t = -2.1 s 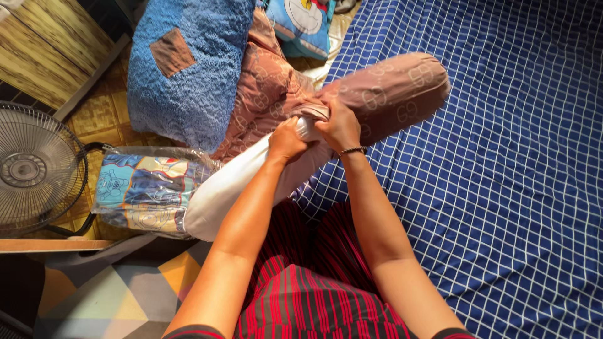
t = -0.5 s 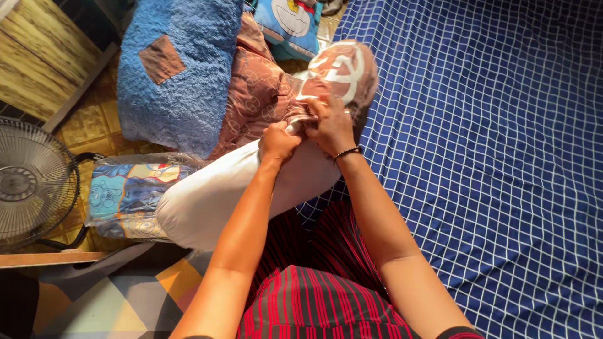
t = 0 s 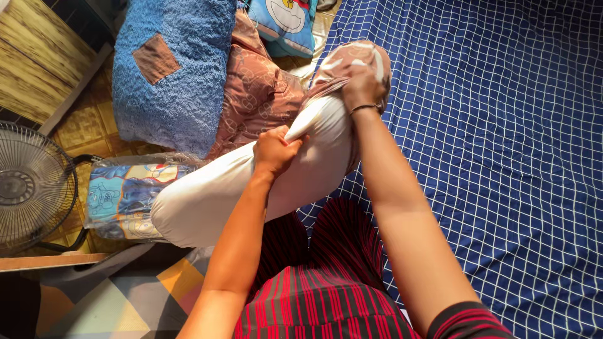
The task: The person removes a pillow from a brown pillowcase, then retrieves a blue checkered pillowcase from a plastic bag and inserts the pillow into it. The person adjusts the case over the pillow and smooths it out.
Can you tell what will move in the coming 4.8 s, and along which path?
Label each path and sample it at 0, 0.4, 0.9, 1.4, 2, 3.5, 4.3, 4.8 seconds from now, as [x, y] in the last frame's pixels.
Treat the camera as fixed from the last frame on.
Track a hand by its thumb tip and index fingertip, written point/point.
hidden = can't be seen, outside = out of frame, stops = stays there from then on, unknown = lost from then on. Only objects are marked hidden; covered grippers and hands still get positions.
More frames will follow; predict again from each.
white bolster pillow: [264, 181] [256, 192] [272, 186] [280, 162] [279, 165] [279, 160] [270, 185] [289, 173]
brown patterned pillowcase: [351, 75] [356, 88] [417, 153] [404, 78] [371, 57] [412, 84] [424, 126] [419, 109]
left hand: [306, 139]/[293, 142] [309, 150]/[302, 153] [323, 165]/[317, 163] [319, 156]/[303, 139] [267, 103]/[269, 117] [321, 129]/[301, 104] [349, 153]/[336, 143] [338, 114]/[323, 106]
right hand: [355, 73]/[348, 73] [313, 101]/[312, 91] [336, 140]/[343, 134] [333, 103]/[339, 104] [327, 109]/[335, 106] [384, 104]/[369, 97] [347, 109]/[350, 98] [357, 105]/[357, 108]

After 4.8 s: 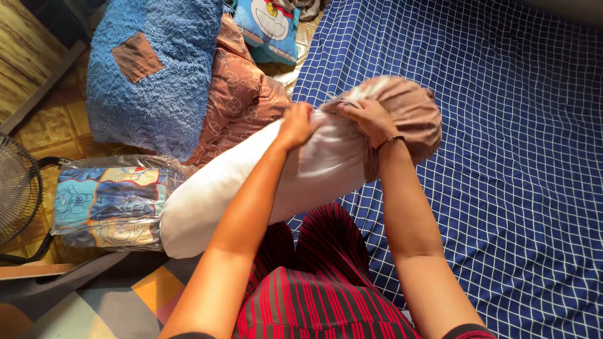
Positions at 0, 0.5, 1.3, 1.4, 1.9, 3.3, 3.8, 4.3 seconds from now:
white bolster pillow: [278, 177] [278, 179] [271, 186] [272, 186] [265, 186] [258, 187] [246, 187] [227, 189]
brown patterned pillowcase: [400, 115] [382, 98] [373, 103] [374, 104] [361, 100] [364, 109] [330, 96] [337, 91]
left hand: [326, 120]/[311, 113] [292, 98]/[288, 110] [286, 112]/[285, 127] [286, 112]/[285, 130] [282, 114]/[277, 127] [307, 108]/[293, 108] [276, 103]/[256, 97] [285, 139]/[282, 129]
right hand: [344, 110]/[343, 114] [344, 101]/[337, 103] [320, 113]/[320, 96] [328, 104]/[329, 90] [357, 80]/[355, 73] [319, 91]/[330, 68] [332, 120]/[337, 117] [304, 104]/[314, 80]

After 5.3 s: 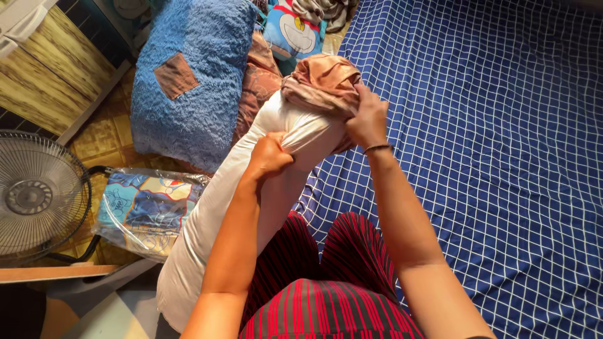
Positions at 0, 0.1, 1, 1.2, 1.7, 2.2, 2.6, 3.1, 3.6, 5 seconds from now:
white bolster pillow: [250, 193] [251, 191] [262, 125] [263, 111] [294, 43] [386, 38] [444, 4] stops
brown patterned pillowcase: [323, 85] [326, 85] [367, 84] [321, 67] [356, 52] [471, 17] [412, 33] outside outside outside
left hand: [289, 156]/[290, 147] [290, 159]/[291, 149] [253, 110]/[258, 96] [247, 81]/[253, 67] [307, 9]/[299, 5] outside [403, 39]/[395, 27] outside/[390, 5] outside outside
right hand: [356, 113]/[356, 84] [366, 107]/[360, 89] [340, 69]/[351, 42] [335, 33]/[330, 16] outside/[366, 1] [435, 13]/[434, 4] [422, 13]/[414, 9] outside outside outside

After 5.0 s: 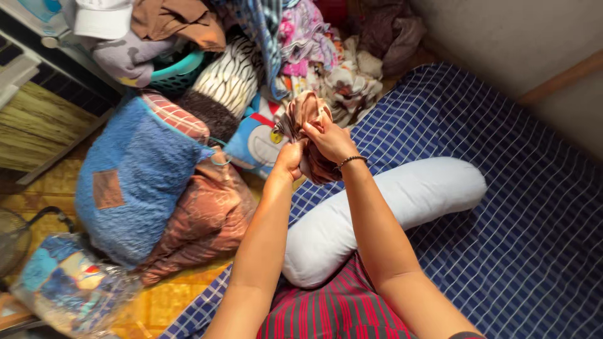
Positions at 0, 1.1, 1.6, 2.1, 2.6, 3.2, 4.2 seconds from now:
brown patterned pillowcase: [309, 132] [397, 44] [397, 44] [397, 44] hidden hidden hidden
thin white string: hidden hidden hidden hidden [135, 332] [132, 313] hidden
left hand: [312, 136]/[317, 132] [378, 81]/[365, 82] [354, 114]/[354, 114] [279, 173]/[278, 165] [199, 258]/[193, 259] [144, 268]/[128, 263] [135, 264]/[85, 272]
right hand: [306, 126]/[313, 119] [404, 79]/[412, 70] [365, 106]/[362, 102] [274, 169]/[270, 162] [196, 258]/[200, 243] [142, 265]/[129, 259] [133, 262]/[123, 251]

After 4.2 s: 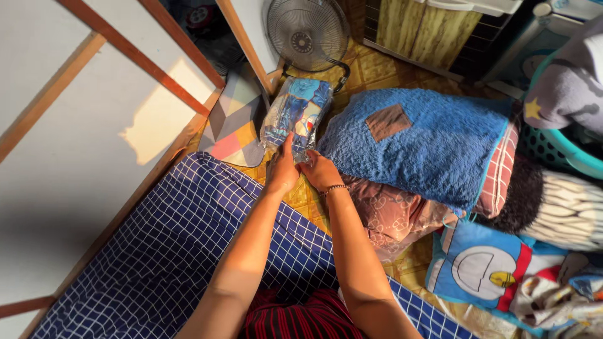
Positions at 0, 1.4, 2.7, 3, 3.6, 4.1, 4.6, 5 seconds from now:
clear plastic bag of linens: [297, 115] [297, 115] [297, 115] [297, 115] [297, 115] [299, 102] [300, 99] [292, 103]
thin white string: hidden [281, 176] hidden hidden hidden hidden [279, 165] [264, 150]
left hand: [297, 166]/[288, 133] [271, 123]/[265, 94] [315, 126]/[320, 123] [298, 164]/[299, 161] [303, 159]/[305, 152] [302, 155]/[301, 153] [311, 115]/[315, 122] [309, 88]/[312, 96]
right hand: [299, 164]/[308, 150] [276, 127]/[288, 113] [321, 117]/[333, 107] [316, 129]/[327, 124] [308, 150]/[317, 147] [303, 145]/[313, 144] [302, 148]/[310, 148] [291, 126]/[301, 118]

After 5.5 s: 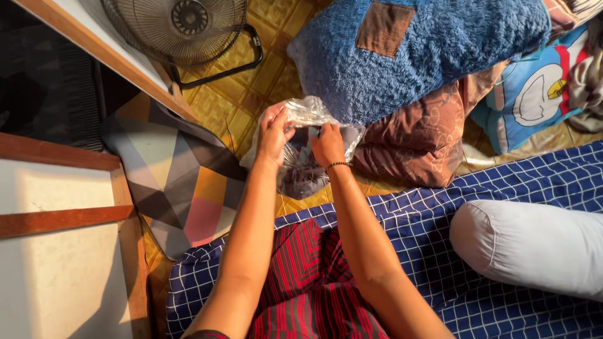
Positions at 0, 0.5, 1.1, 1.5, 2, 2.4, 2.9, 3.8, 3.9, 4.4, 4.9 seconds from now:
clear plastic bag of linens: [303, 149] [304, 146] [305, 152] [306, 153] [298, 151] [299, 154] [299, 161] [297, 159] [297, 157] [293, 158] [293, 161]
blue checkered pillowcase: [266, 152] [266, 152] [317, 134] [318, 136] [310, 131] [317, 144] [304, 148] [304, 149] [304, 147] [328, 132] [320, 141]
left hand: [286, 115]/[286, 111] [310, 137]/[292, 96] [282, 115]/[287, 127] [300, 127]/[290, 108] [280, 136]/[298, 119] [301, 145]/[297, 121] [290, 146]/[292, 136] [278, 146]/[301, 109] [277, 146]/[300, 110] [276, 149]/[299, 113] [285, 152]/[303, 118]
right hand: [313, 136]/[321, 129] [295, 168]/[289, 159] [314, 135]/[325, 123] [304, 141]/[308, 135] [314, 140]/[324, 126] [291, 168]/[291, 154] [317, 139]/[317, 136] [309, 145]/[315, 148] [310, 142]/[318, 147] [358, 105]/[351, 107] [336, 134]/[342, 136]

